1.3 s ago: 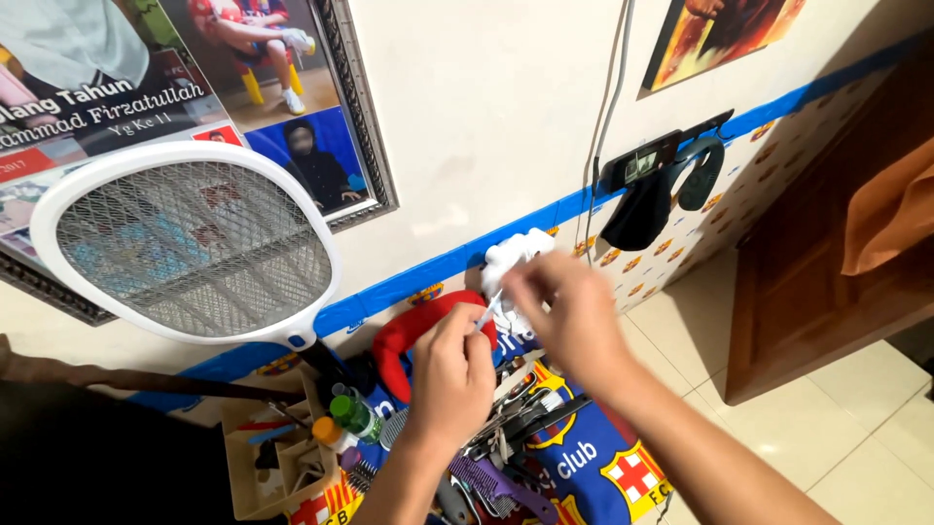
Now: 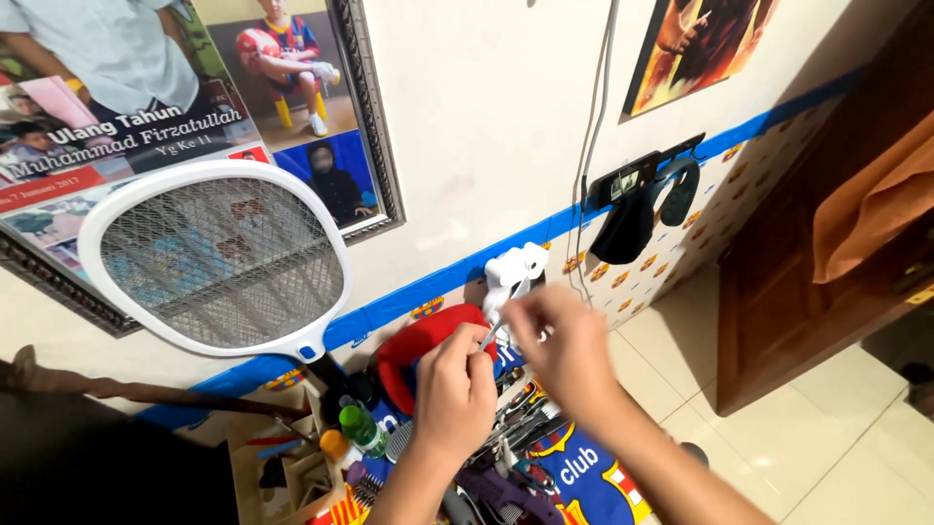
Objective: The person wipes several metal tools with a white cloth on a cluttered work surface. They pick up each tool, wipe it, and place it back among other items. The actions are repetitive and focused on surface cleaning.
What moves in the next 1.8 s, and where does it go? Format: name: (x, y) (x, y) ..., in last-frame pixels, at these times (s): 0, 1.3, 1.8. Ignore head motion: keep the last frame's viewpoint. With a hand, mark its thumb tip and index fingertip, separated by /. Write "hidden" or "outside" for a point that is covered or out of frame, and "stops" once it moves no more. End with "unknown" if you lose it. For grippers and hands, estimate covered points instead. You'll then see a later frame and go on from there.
small slim metal tool: (489, 337) (448, 400) (459, 395)
small white cloth: hidden (466, 350) (463, 370)
left hand: (478, 354)/(489, 341) (432, 425)/(434, 386) (444, 403)/(446, 375)
right hand: (507, 312)/(516, 316) (473, 365)/(480, 370) (474, 384)/(485, 393)

